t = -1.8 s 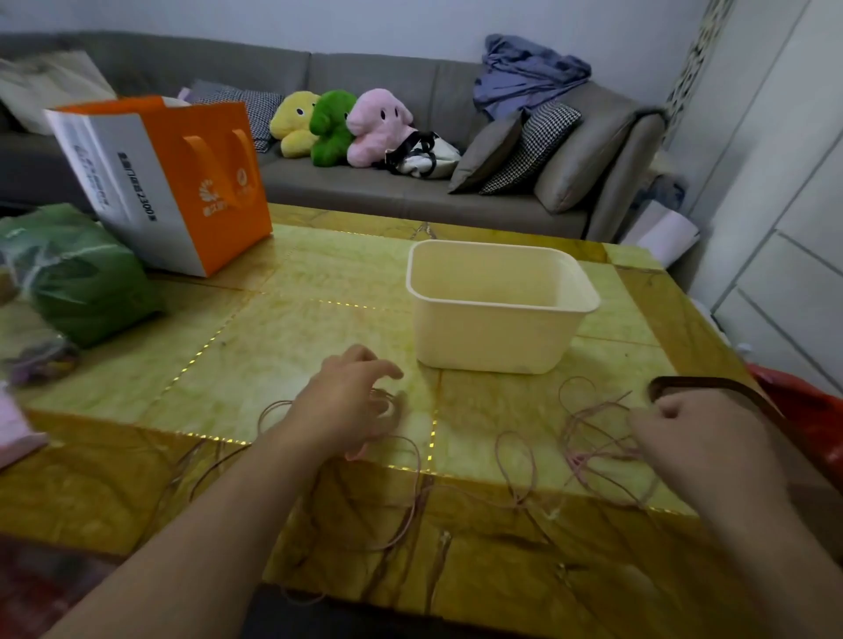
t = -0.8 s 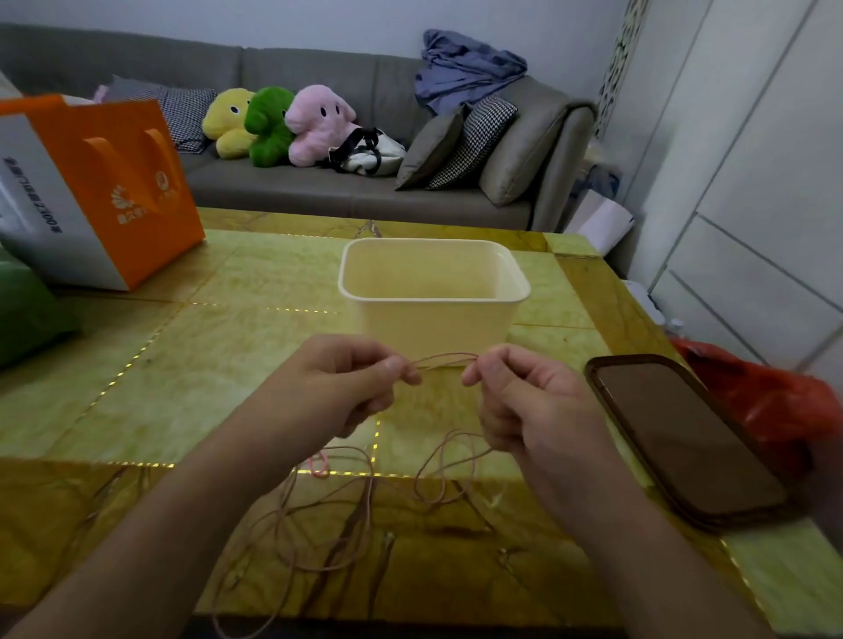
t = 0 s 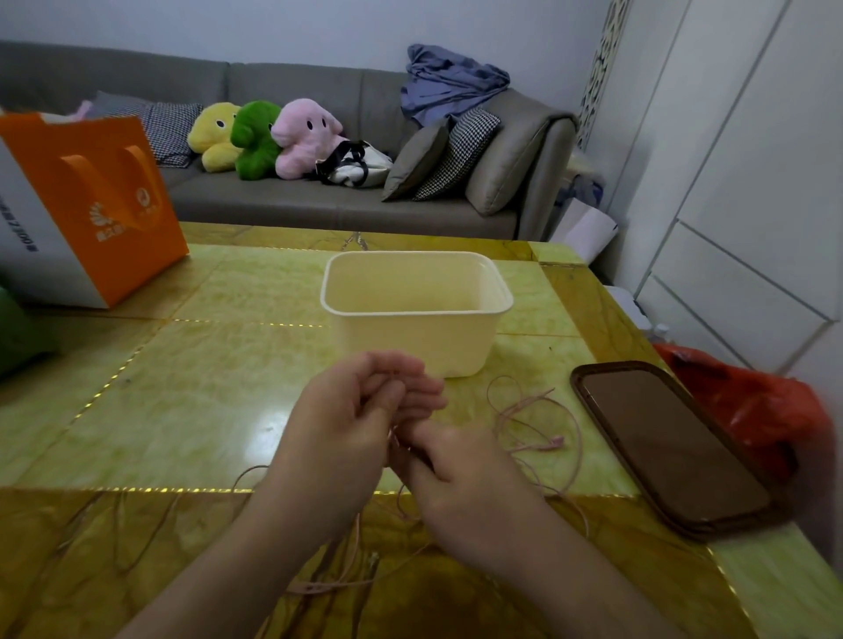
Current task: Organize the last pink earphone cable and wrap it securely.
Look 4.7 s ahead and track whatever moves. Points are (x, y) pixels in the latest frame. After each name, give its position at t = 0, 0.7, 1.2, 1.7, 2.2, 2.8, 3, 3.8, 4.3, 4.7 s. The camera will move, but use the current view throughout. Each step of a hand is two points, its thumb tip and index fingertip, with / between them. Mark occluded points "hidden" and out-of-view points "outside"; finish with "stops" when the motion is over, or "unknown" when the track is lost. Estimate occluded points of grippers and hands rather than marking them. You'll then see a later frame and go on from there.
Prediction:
pink earphone cable: (395, 435) (430, 447) (405, 420) (397, 438) (431, 454) (437, 501) (423, 474) (441, 428) (393, 435) (404, 460)
left hand: (387, 390)/(414, 377) (413, 378)/(451, 392) (411, 385)/(445, 358) (383, 398)/(418, 389) (422, 407)/(447, 412) (415, 423)/(427, 449) (426, 424)/(440, 458) (424, 399)/(442, 450) (389, 371)/(420, 392) (411, 378)/(445, 404)
right hand: (392, 448)/(396, 474) (428, 395)/(412, 414) (417, 403)/(411, 442) (399, 442)/(412, 469) (438, 387)/(440, 430) (422, 418)/(435, 444) (430, 397)/(445, 425) (447, 393)/(455, 428) (402, 444)/(414, 472) (423, 401)/(420, 432)

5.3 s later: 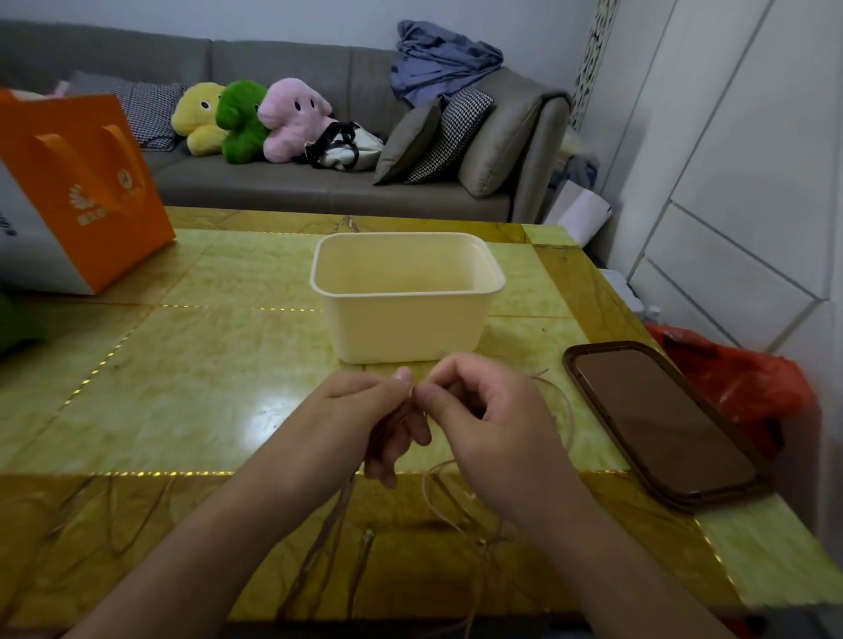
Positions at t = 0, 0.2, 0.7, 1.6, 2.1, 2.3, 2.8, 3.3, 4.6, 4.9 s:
pink earphone cable: (419, 402) (419, 410) (418, 394) (425, 415) (374, 392) (407, 412) (382, 362) (419, 405) (387, 368) (413, 429)
left hand: (409, 373)/(416, 444) (393, 349)/(424, 392) (413, 368)/(415, 440) (411, 369)/(413, 446) (361, 345)/(393, 334) (402, 374)/(404, 434) (362, 343)/(406, 326) (399, 382)/(407, 426) (371, 343)/(421, 349) (413, 368)/(424, 432)
right hand: (423, 389)/(434, 414) (429, 377)/(433, 411) (423, 394)/(434, 422) (430, 384)/(439, 417) (404, 422)/(403, 446) (417, 406)/(417, 434) (410, 407)/(412, 439) (448, 369)/(449, 411) (414, 396)/(415, 432) (423, 399)/(434, 429)

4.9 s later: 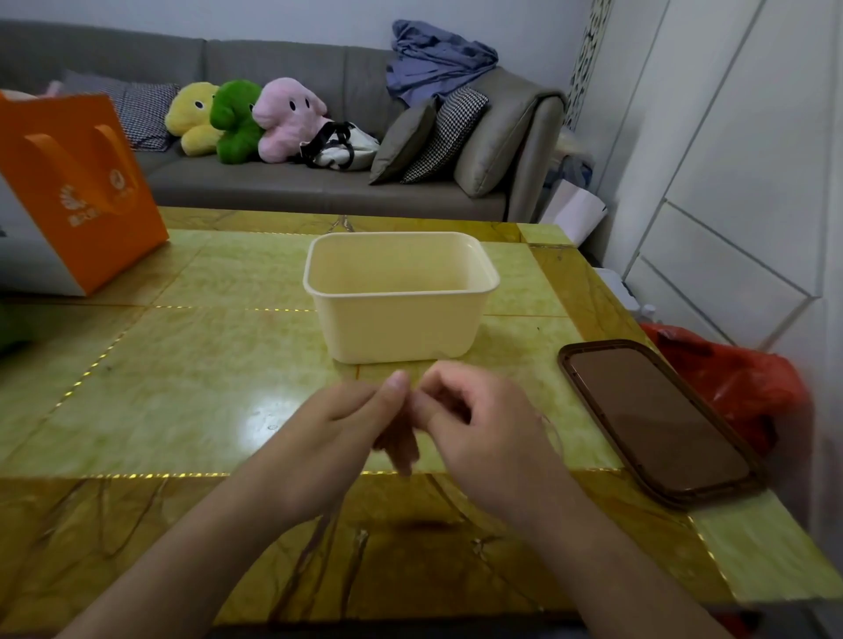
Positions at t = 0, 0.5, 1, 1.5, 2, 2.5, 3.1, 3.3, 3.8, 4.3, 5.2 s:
pink earphone cable: (406, 428) (377, 403) (369, 361) (393, 389) (404, 410) (371, 360) (404, 436) (411, 413) (387, 401) (381, 400) (401, 398)
left hand: (405, 368)/(417, 432) (362, 345)/(394, 360) (361, 339)/(394, 332) (370, 339)/(395, 390) (400, 367)/(406, 438) (373, 356)/(391, 336) (402, 363)/(393, 437) (407, 362)/(394, 411) (384, 357)/(357, 404) (377, 366)/(351, 407) (383, 353)/(403, 375)
right hand: (416, 398)/(427, 428) (398, 415)/(407, 444) (398, 419)/(404, 449) (419, 382)/(425, 420) (416, 389)/(422, 423) (393, 428)/(391, 455) (414, 386)/(430, 409) (424, 366)/(400, 406) (394, 384)/(386, 425) (377, 407)/(380, 434) (419, 386)/(414, 393)

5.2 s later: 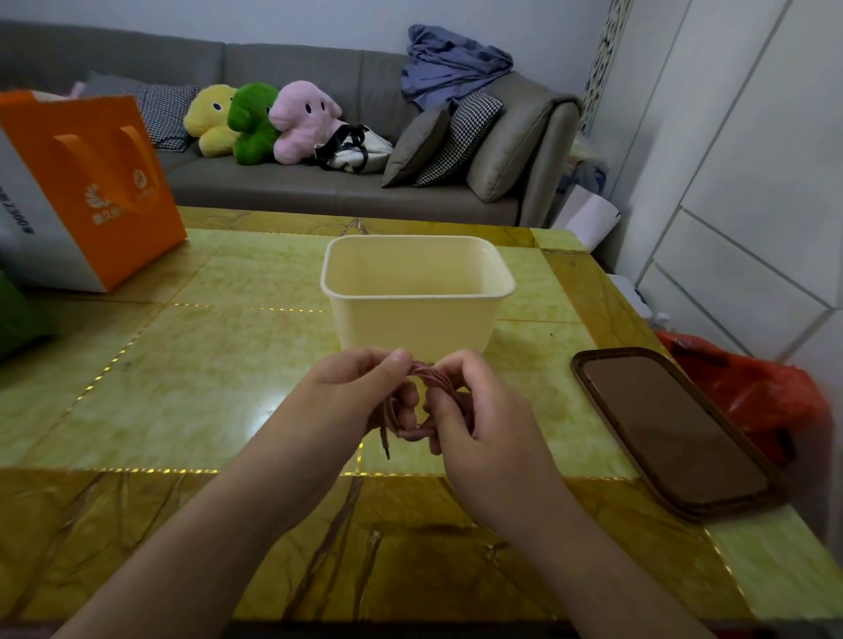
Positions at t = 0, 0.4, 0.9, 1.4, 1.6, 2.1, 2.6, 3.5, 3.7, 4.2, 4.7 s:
pink earphone cable: (419, 401) (404, 402) (297, 351) (288, 353) (301, 359) (387, 422) (377, 408) (381, 397) (387, 399) (388, 405) (400, 409)
bright pink cable tie: hidden hidden (294, 454) (308, 460) (371, 423) (419, 376) (415, 391) (423, 416) (425, 421) (425, 426) (434, 417)
left hand: (402, 356)/(421, 378) (391, 359)/(407, 365) (284, 319)/(295, 324) (277, 316)/(283, 330) (291, 324)/(299, 332) (421, 364)/(411, 399) (395, 351)/(405, 382) (377, 344)/(399, 364) (388, 348)/(410, 373) (391, 351)/(410, 378) (399, 354)/(416, 384)
right hand: (437, 390)/(432, 397) (414, 395)/(401, 400) (383, 436)/(369, 437) (311, 429)/(324, 436) (377, 405)/(383, 408) (417, 379)/(421, 375) (435, 364)/(426, 373) (387, 404)/(406, 423) (389, 400)/(409, 419) (395, 410)/(408, 424) (397, 391)/(429, 395)

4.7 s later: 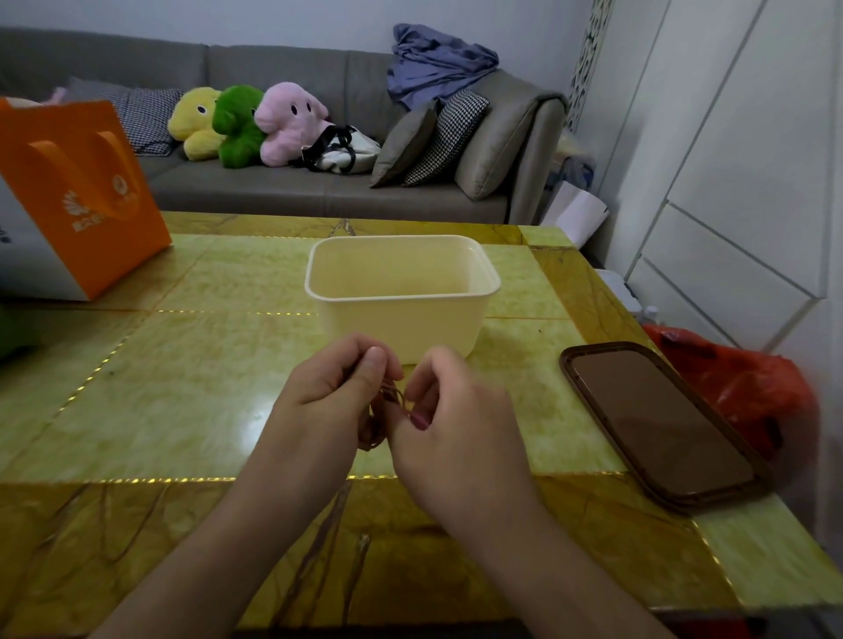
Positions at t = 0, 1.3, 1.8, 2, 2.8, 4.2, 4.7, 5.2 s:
pink earphone cable: (382, 411) (393, 430) (399, 421) (374, 411) (405, 425) (400, 417) (387, 415) (384, 439)
bright pink cable tie: (416, 419) (438, 448) (395, 374) (377, 376) (420, 394) (396, 364) (383, 362) (375, 360)
left hand: (380, 356)/(398, 386) (392, 379)/(396, 382) (386, 378)/(385, 407) (369, 367)/(378, 392) (401, 382)/(416, 403) (386, 361)/(405, 381) (386, 352)/(400, 377) (381, 359)/(389, 388)
right hand: (379, 394)/(412, 397) (396, 393)/(397, 403) (406, 373)/(405, 387) (402, 410)/(399, 388) (425, 367)/(423, 380) (422, 400)/(398, 362) (397, 395)/(396, 377) (410, 382)/(402, 396)

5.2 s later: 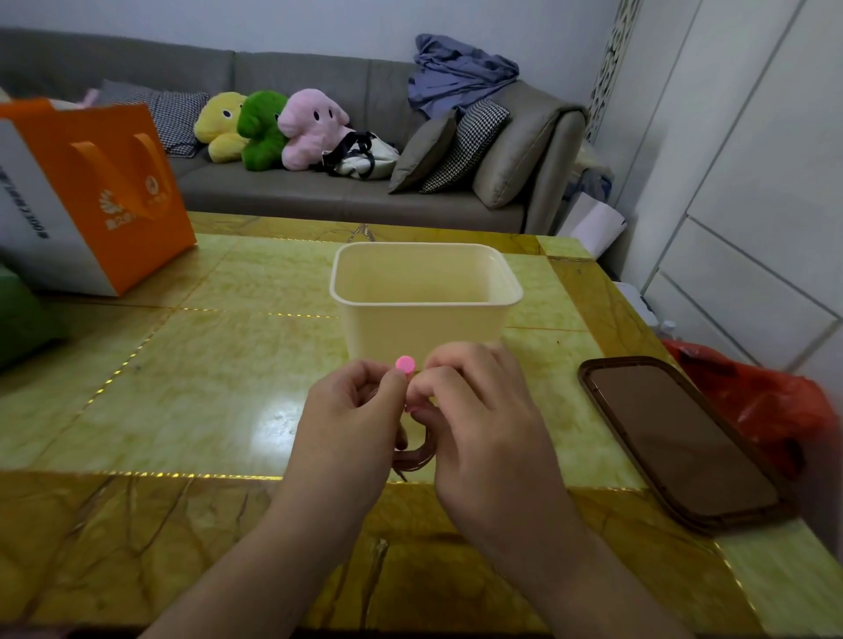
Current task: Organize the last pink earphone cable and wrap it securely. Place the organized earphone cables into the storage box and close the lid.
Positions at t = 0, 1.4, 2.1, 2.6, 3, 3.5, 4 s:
pink earphone cable: (414, 445) (483, 398) (430, 321) (430, 321) (430, 321) hidden hidden
bright pink cable tie: (406, 366) (499, 351) (406, 326) (406, 326) (406, 326) hidden hidden
cream plastic storage box: (424, 306) (424, 306) (422, 325) (452, 338) (454, 341) (449, 383) (449, 383)
brown box lid: (682, 441) (682, 441) (682, 441) (688, 419) (677, 357) (524, 227) (455, 271)
left hand: (409, 365)/(416, 394) (387, 333)/(376, 280) (376, 339)/(374, 340) (382, 345)/(382, 343) (387, 352)/(388, 347) (398, 286)/(399, 249) (352, 273)/(346, 231)
right hand: (439, 389)/(430, 403) (502, 347)/(488, 357) (494, 281)/(469, 264) (637, 434)/(638, 401) (703, 392)/(687, 364) (503, 192)/(484, 137) (546, 281)/(567, 232)

